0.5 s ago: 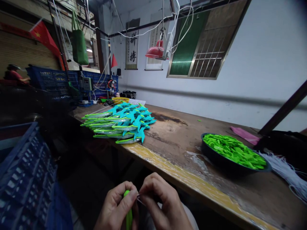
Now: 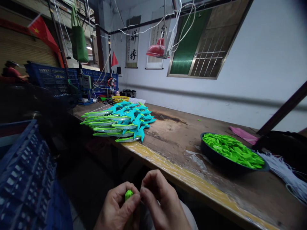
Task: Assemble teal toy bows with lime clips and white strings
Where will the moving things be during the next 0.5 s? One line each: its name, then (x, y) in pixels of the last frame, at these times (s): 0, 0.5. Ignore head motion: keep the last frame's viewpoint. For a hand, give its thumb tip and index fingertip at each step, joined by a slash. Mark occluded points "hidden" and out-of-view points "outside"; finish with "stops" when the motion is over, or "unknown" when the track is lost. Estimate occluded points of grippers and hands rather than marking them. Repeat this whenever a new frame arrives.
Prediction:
right hand: (146, 188)/(143, 190) (144, 194)/(139, 201)

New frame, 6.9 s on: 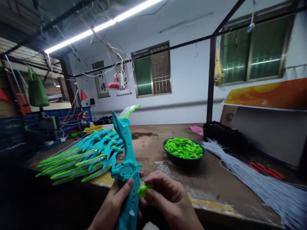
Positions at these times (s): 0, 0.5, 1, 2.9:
teal and lime toy bow: (130, 179) (126, 204) (114, 216) outside
lime plastic clip: (144, 190) (139, 190) (134, 202) outside
left hand: (134, 176)/(135, 174) (127, 194)/(142, 193) (120, 204)/(137, 207) outside
right hand: (145, 191)/(144, 185) (141, 185)/(138, 190) (132, 194)/(128, 199) outside

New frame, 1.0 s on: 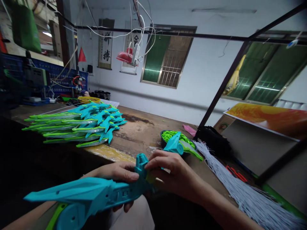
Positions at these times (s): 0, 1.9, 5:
teal and lime toy bow: (132, 185) (144, 200) hidden
lime plastic clip: (150, 177) (146, 213) hidden
left hand: (143, 177)/(152, 182) (151, 226)/(147, 225) unknown
right hand: (148, 170)/(143, 174) (153, 212)/(150, 207) (182, 141)/(184, 140)

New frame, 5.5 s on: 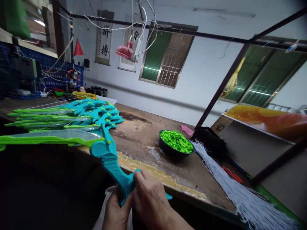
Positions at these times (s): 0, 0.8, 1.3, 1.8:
teal and lime toy bow: (126, 185) (128, 211) (127, 213) (123, 212)
lime plastic clip: hidden (132, 226) (131, 222) (129, 213)
left hand: (135, 186)/(131, 180) (128, 213)/(135, 202) (127, 216)/(136, 194) (127, 218)/(133, 190)
right hand: (138, 192)/(134, 189) (131, 221)/(129, 219) (135, 216)/(133, 217) (135, 208)/(132, 205)

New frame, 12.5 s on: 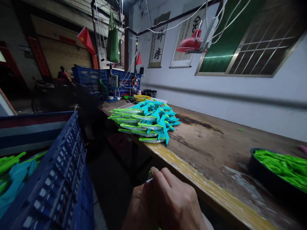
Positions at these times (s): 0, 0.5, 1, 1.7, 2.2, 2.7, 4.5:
teal and lime toy bow: hidden (157, 199) (152, 194) (153, 196) (150, 198) (152, 195) (153, 197)
white string: (149, 181) (169, 196) (169, 202) (161, 194) (161, 198) hidden hidden
right hand: (158, 181)/(150, 174) (167, 172)/(165, 182) (170, 179)/(168, 188) (168, 191)/(168, 201) (163, 201)/(164, 204) (164, 193)/(160, 202) (165, 197)/(168, 208)

